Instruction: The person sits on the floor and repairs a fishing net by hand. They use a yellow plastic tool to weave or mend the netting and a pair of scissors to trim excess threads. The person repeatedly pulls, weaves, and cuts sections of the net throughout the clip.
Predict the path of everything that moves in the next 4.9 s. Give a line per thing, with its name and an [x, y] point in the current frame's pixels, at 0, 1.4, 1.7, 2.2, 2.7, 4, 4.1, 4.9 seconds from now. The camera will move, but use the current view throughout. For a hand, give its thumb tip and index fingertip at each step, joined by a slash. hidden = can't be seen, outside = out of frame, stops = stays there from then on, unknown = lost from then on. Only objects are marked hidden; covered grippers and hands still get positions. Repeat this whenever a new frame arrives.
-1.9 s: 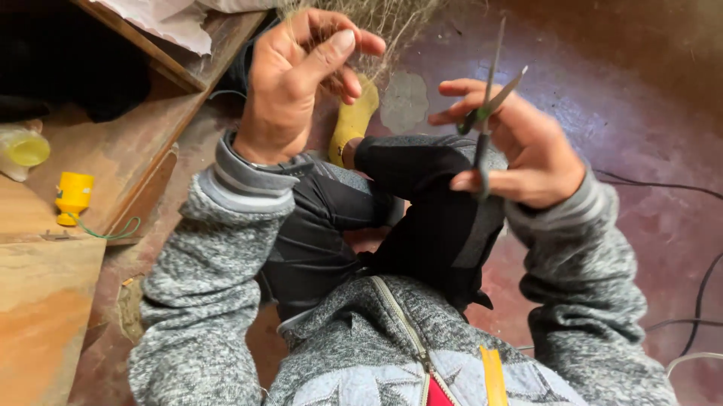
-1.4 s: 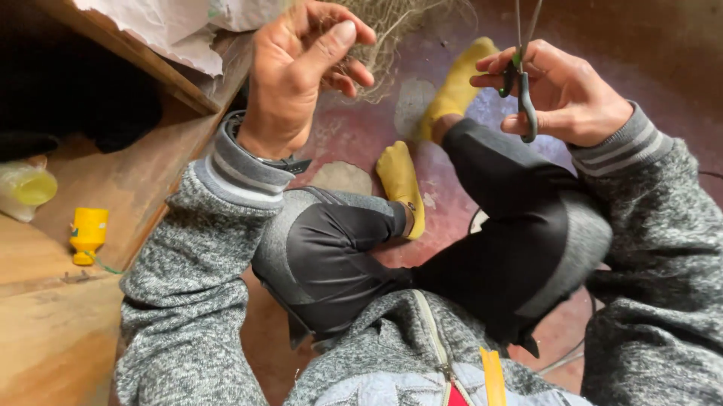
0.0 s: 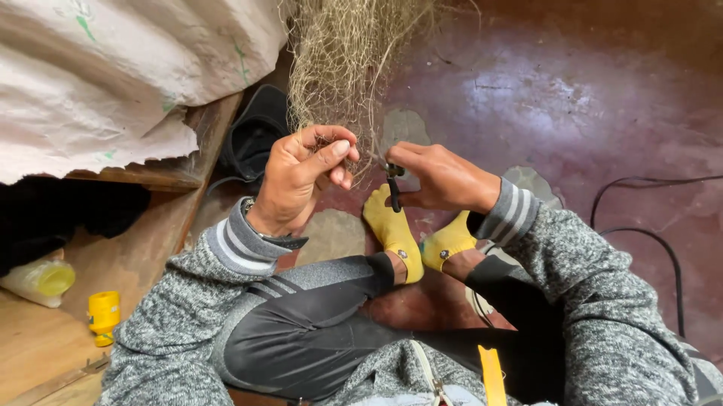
black-handled scissors: [391, 174] [385, 176] [386, 176] [403, 148] [401, 199] [393, 201] stops
left hand: [346, 145]/[352, 135] [359, 156]/[362, 149] [359, 157]/[362, 150] [348, 147]/[354, 142] [343, 148]/[346, 145] [350, 163]/[353, 160] stops
right hand: [395, 204]/[392, 171] [393, 194]/[397, 175] [393, 196]/[397, 177] [400, 181]/[404, 151] [423, 248]/[388, 221] [414, 248]/[384, 224] [414, 247]/[384, 223] [408, 245]/[379, 222]

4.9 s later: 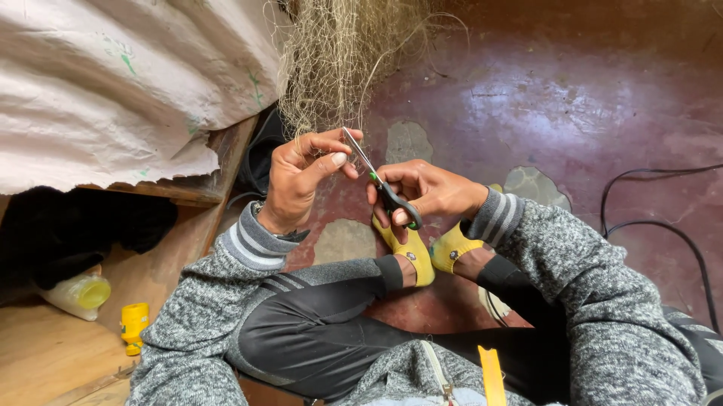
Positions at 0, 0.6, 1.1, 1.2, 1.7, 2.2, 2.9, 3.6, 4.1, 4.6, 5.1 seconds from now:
black-handled scissors: [378, 182] [441, 149] [457, 164] stops
beige fishing net: [337, 59] [327, 56] [295, 93] [292, 99] [295, 105] [306, 46] outside outside outside outside [423, 47]
left hand: [341, 157]/[345, 154] [271, 142]/[281, 138] [241, 173]/[250, 162] [240, 173]/[253, 162] [309, 338]/[295, 324] [302, 336]/[300, 316] [329, 321]/[303, 289] [443, 90]/[462, 85] [406, 139]/[441, 103] [386, 198]/[403, 200] [443, 196]/[458, 187]
right hand: [395, 220]/[370, 205] [451, 173]/[444, 147] [328, 146]/[307, 150] [320, 146]/[306, 148] [380, 60]/[362, 82] outside outside [505, 138]/[507, 122] [581, 30]/[534, 34] [720, 60]/[629, 133] [500, 188]/[471, 183]

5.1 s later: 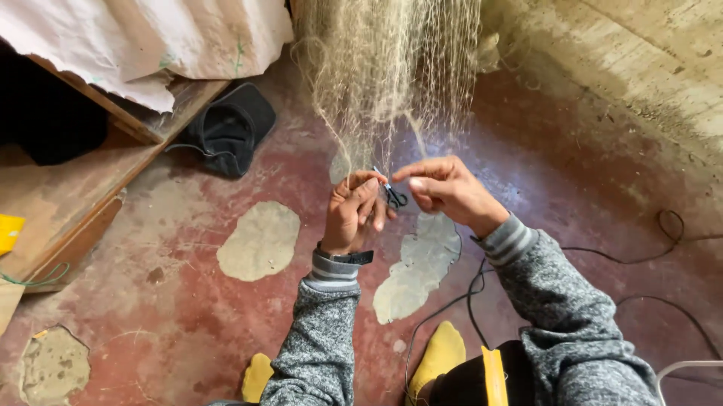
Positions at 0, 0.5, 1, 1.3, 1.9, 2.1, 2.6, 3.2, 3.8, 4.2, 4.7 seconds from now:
beige fishing net: [390, 65] [406, 62] [382, 64] [383, 67] [375, 69] [371, 69] [369, 71] [339, 71] [345, 37] [339, 29] [347, 20]
yellow plastic netting needle: [495, 377] [495, 377] [495, 377] [495, 377] [495, 377] [495, 377] [495, 377] [495, 377] [423, 292] [363, 89] [354, 92]
left hand: [372, 182]/[385, 179] [313, 189]/[325, 194] [324, 185]/[338, 175] [300, 192]/[306, 203] [318, 171]/[325, 170] [299, 177]/[305, 170] [302, 184]/[306, 181] [309, 175]/[317, 175] [301, 135]/[309, 136] [296, 122]/[304, 93] [287, 105]/[294, 109]
right hand: [413, 184]/[395, 177] [469, 157]/[450, 146] [419, 168]/[416, 158] [417, 170]/[414, 162] [412, 176]/[410, 171] [412, 178]/[412, 173] [410, 177]/[409, 173] [431, 161]/[424, 151] [433, 246]/[433, 273] [347, 111]/[341, 110] [348, 109]/[341, 115]

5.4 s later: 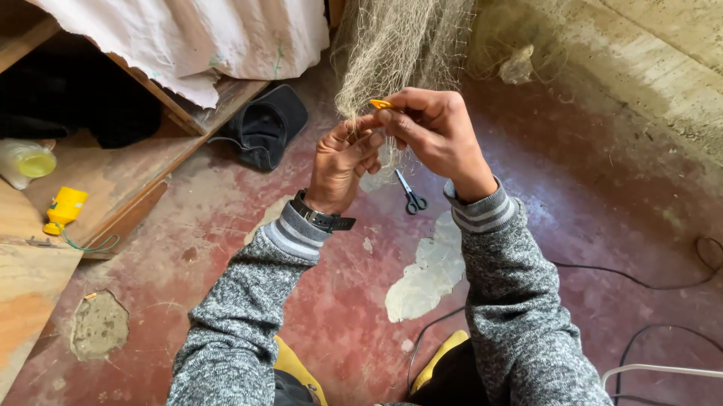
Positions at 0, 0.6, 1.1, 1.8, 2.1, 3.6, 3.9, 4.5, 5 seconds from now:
beige fishing net: [401, 47] [372, 80] [369, 88] [373, 90] [373, 87] [374, 88] [374, 91] [375, 85] [377, 85]
yellow plastic netting needle: [383, 105] [392, 134] [482, 81] [522, 74] [506, 71] [317, 200] [304, 258] [352, 170] [363, 162]
left hand: [381, 139]/[382, 120] [329, 175]/[336, 176] [327, 182]/[331, 182] [330, 181]/[336, 181] [330, 175]/[333, 175] [329, 175]/[334, 176] [329, 172]/[333, 174] [340, 178]/[341, 176] [342, 180]/[347, 184]
right hand: [381, 117]/[377, 118] [377, 134]/[371, 132] [484, 57]/[482, 61] [535, 43]/[531, 56] [510, 65]/[502, 55] [318, 244]/[317, 248] [337, 263]/[299, 264] [361, 174]/[362, 161] [358, 170]/[349, 164]

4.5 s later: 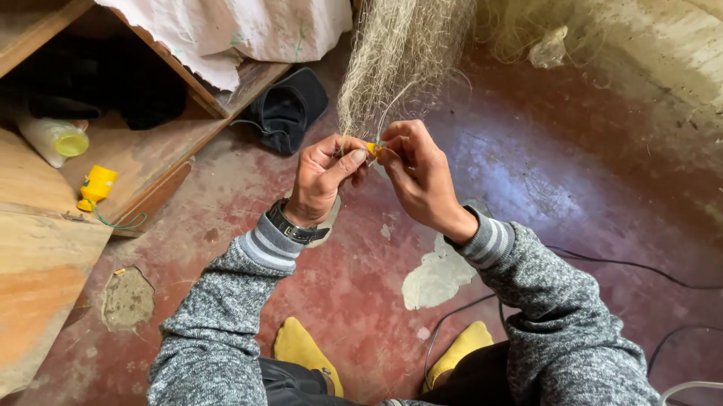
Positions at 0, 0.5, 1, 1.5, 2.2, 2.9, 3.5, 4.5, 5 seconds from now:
yellow plastic netting needle: [373, 149] [384, 141] [379, 151] [448, 142] [452, 117] [403, 146] [415, 134] [410, 136] [409, 140]
left hand: [361, 154]/[363, 153] [364, 155]/[369, 160] [366, 156]/[370, 159] [365, 154]/[367, 166] [361, 149]/[363, 151] [366, 152]/[367, 152] [364, 163]/[368, 149] [373, 164]/[373, 159] [364, 154]/[369, 154]
right hand: [384, 149]/[385, 135] [381, 143]/[372, 137] [380, 161]/[379, 118] [460, 144]/[446, 139] [421, 115]/[416, 115] [369, 154]/[365, 147] [384, 139]/[384, 143] [382, 137]/[379, 142] [380, 140]/[377, 145]

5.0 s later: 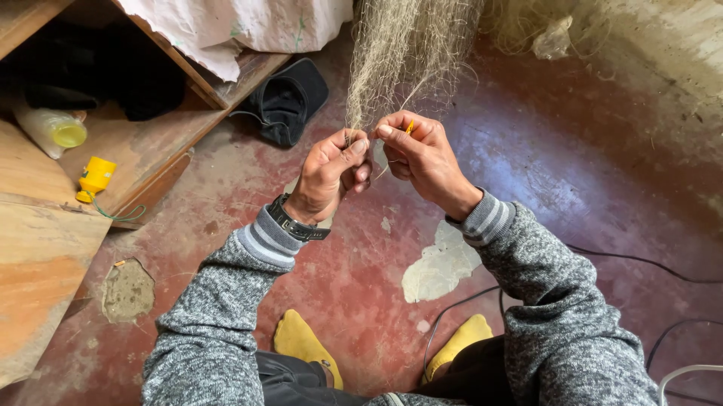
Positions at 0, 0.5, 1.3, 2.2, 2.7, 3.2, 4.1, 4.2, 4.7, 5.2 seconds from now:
yellow plastic netting needle: [410, 129] [409, 130] [411, 130] [413, 134] [413, 134] [412, 134] [415, 146] [417, 162] [486, 119] [471, 122]
left hand: [364, 144]/[369, 143] [365, 147]/[370, 149] [371, 157]/[374, 151] [355, 143]/[371, 150] [369, 159]/[373, 156] [368, 160]/[370, 154] [358, 147]/[363, 148] [356, 146]/[360, 145] [354, 143]/[357, 144] [360, 144]/[361, 143]
right hand: [380, 128]/[377, 134] [380, 129]/[379, 136] [382, 128]/[380, 134] [384, 131]/[383, 138] [384, 131]/[383, 138] [383, 133]/[383, 138] [388, 162]/[385, 146] [394, 180]/[399, 179] [442, 128]/[449, 148] [428, 126]/[414, 123]

